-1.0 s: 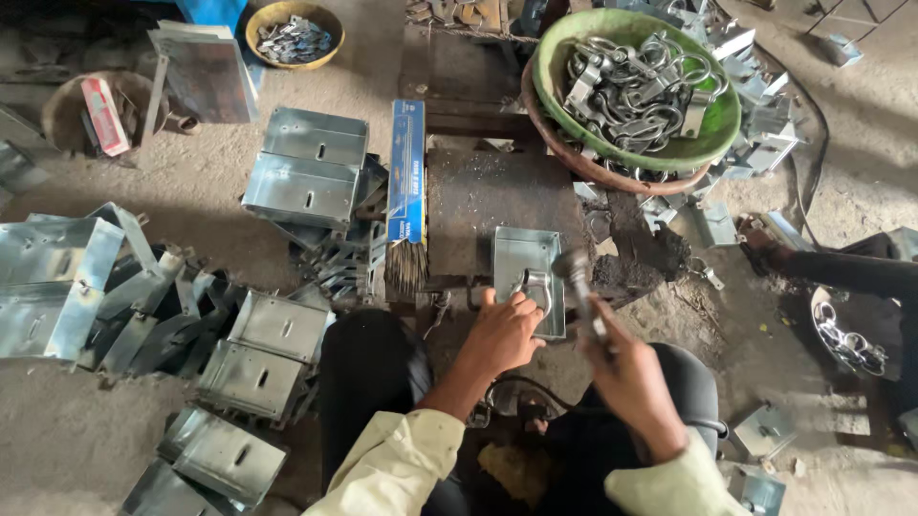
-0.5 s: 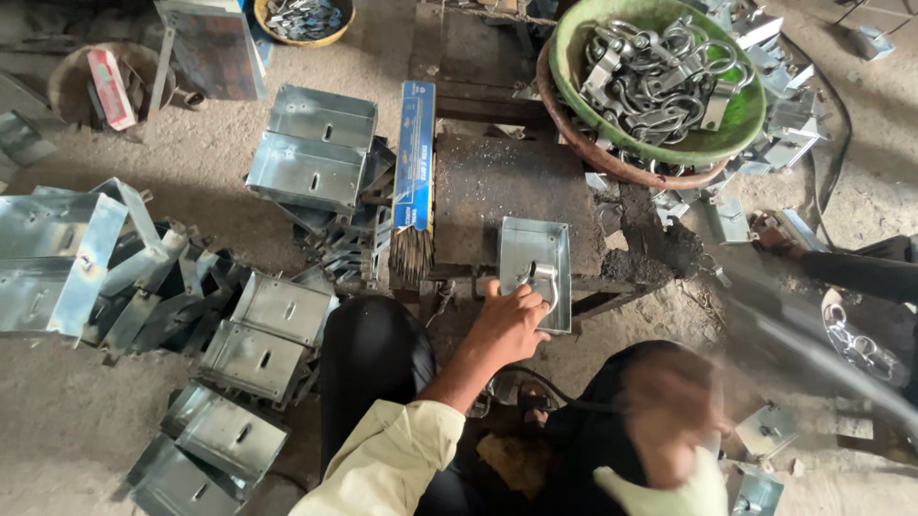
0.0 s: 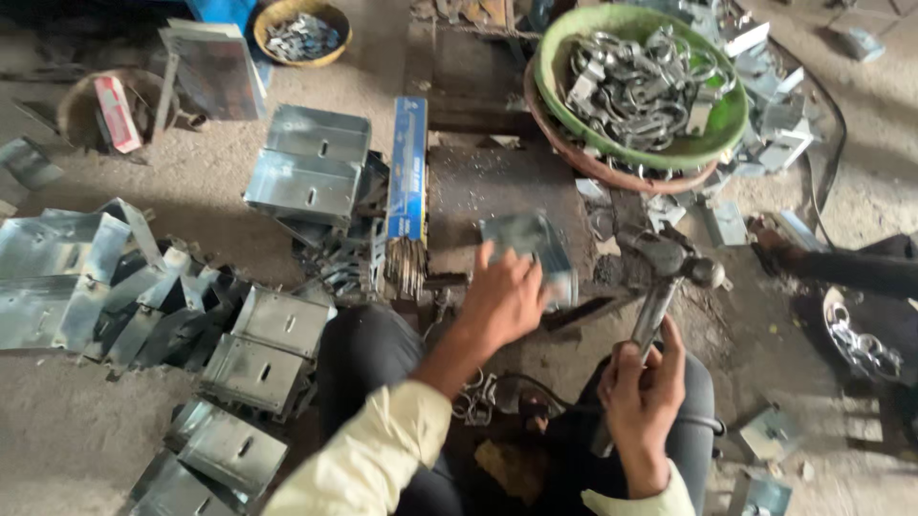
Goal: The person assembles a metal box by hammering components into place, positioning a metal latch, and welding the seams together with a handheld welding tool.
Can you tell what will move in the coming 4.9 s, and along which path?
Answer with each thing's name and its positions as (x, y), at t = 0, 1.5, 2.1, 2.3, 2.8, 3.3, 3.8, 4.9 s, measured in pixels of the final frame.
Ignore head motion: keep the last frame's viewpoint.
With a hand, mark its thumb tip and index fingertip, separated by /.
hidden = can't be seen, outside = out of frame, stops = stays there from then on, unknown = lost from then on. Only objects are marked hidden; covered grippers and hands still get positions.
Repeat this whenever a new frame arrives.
galvanized metal box: (531, 258) (516, 208) (488, 197) (489, 212) (486, 210) (496, 212) stops
steel-handled hammer: (653, 311) (591, 254) (571, 230) stops
red and black welding electrode holder: hidden hidden hidden hidden (740, 394) (592, 283) (551, 282) (546, 281)
left hand: (555, 285)/(533, 269) (524, 152)/(501, 184) (473, 226)/(480, 226) (460, 244)/(447, 259) (485, 200)/(488, 193) stops
right hand: (628, 343)/(655, 308) (577, 251)/(584, 231) (782, 395)/(753, 416) (739, 447)/(681, 471) (774, 390)/(734, 377) (569, 292)/(602, 270) (519, 296)/(565, 271) (517, 295)/(559, 273)

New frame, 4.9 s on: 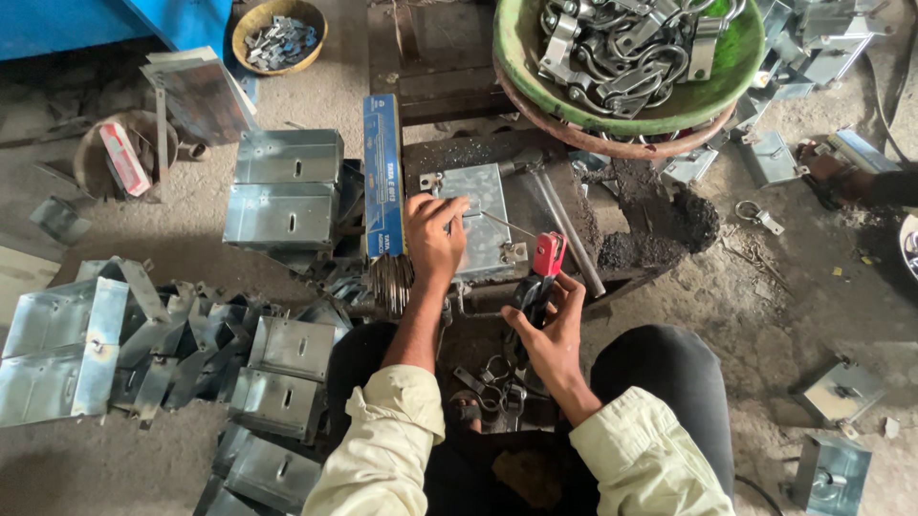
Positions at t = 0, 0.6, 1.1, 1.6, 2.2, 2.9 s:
red and black welding electrode holder: (538, 287) (537, 284) (537, 282) (532, 286) (715, 302) (750, 438)
left hand: (460, 207)/(465, 197) (457, 208)/(466, 198) (454, 209)/(463, 199) (451, 211)/(460, 194) (455, 211)/(462, 197) (540, 275)/(448, 254)
right hand: (506, 307)/(552, 274) (510, 306)/(549, 273) (508, 306)/(550, 272) (502, 310)/(543, 273) (756, 306)/(722, 271) (761, 429)/(748, 443)

